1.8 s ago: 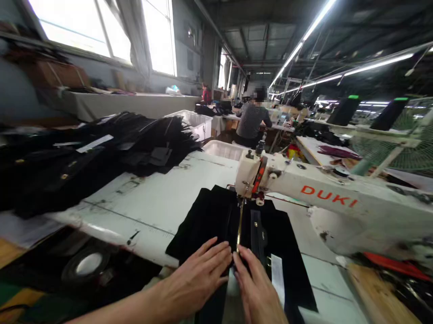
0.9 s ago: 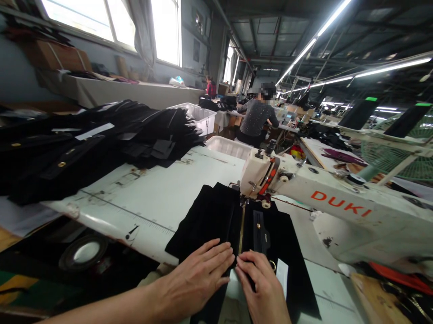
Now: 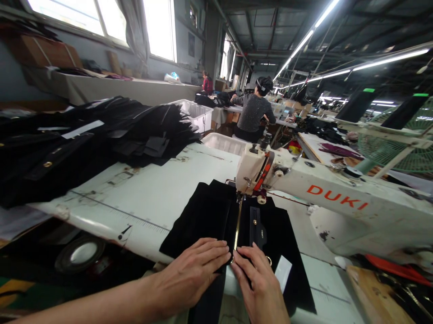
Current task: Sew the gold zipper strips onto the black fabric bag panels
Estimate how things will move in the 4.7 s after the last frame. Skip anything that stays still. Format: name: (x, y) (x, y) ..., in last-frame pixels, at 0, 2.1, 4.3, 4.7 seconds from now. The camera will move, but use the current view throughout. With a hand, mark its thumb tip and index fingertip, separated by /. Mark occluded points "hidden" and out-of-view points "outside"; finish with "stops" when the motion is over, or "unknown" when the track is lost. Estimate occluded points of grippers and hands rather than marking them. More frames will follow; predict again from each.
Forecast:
black bag panel assembly with gold zipper: (234, 234) (234, 209) (227, 193) (227, 193)
left hand: (218, 270)/(234, 258) (227, 242)/(239, 230) unknown
right hand: (238, 264)/(230, 254) (239, 231)/(232, 227) (244, 212)/(244, 202) (246, 208)/(243, 203)

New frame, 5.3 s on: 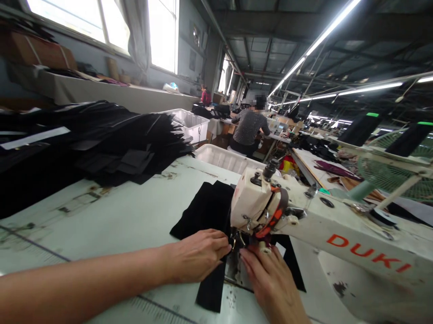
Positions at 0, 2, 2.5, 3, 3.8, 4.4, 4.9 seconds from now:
black bag panel assembly with gold zipper: (221, 225) (222, 221) (222, 220) (221, 220) (223, 217) (222, 228) (168, 262)
right hand: (249, 257)/(240, 245) (239, 250)/(231, 244) (234, 253)/(229, 244) (237, 251)/(229, 244) (238, 252)/(230, 243) (242, 250)/(234, 246) (247, 294)/(237, 293)

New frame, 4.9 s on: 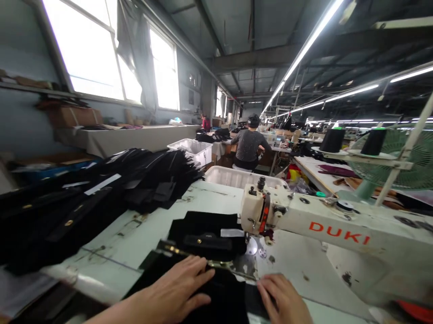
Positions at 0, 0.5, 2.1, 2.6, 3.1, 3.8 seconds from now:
black bag panel assembly with gold zipper: (202, 261) (181, 281) outside outside outside outside
left hand: (206, 295)/(217, 269) (178, 292)/(188, 271) outside outside outside outside
right hand: (263, 280)/(257, 283) (226, 295)/(228, 287) unknown

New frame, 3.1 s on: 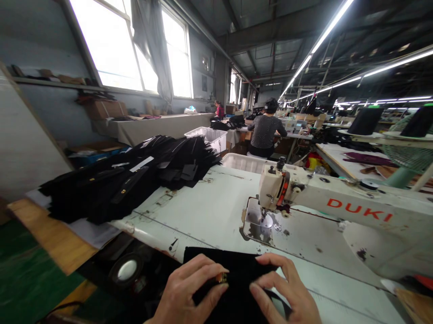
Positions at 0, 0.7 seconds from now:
black bag panel assembly with gold zipper: (233, 286) (225, 292)
left hand: (224, 279)/(229, 277) (221, 289)/(228, 287)
right hand: (254, 283)/(255, 292) (237, 297)/(242, 296)

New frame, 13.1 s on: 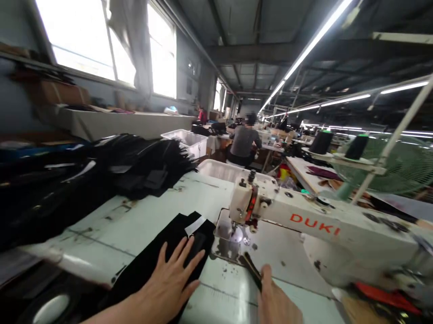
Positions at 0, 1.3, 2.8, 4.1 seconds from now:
black bag panel with white label: (162, 265) (196, 261) (202, 267) (208, 256)
left hand: (193, 276)/(204, 253) (222, 235)/(230, 224) (224, 260)/(236, 244) (227, 258)/(239, 238)

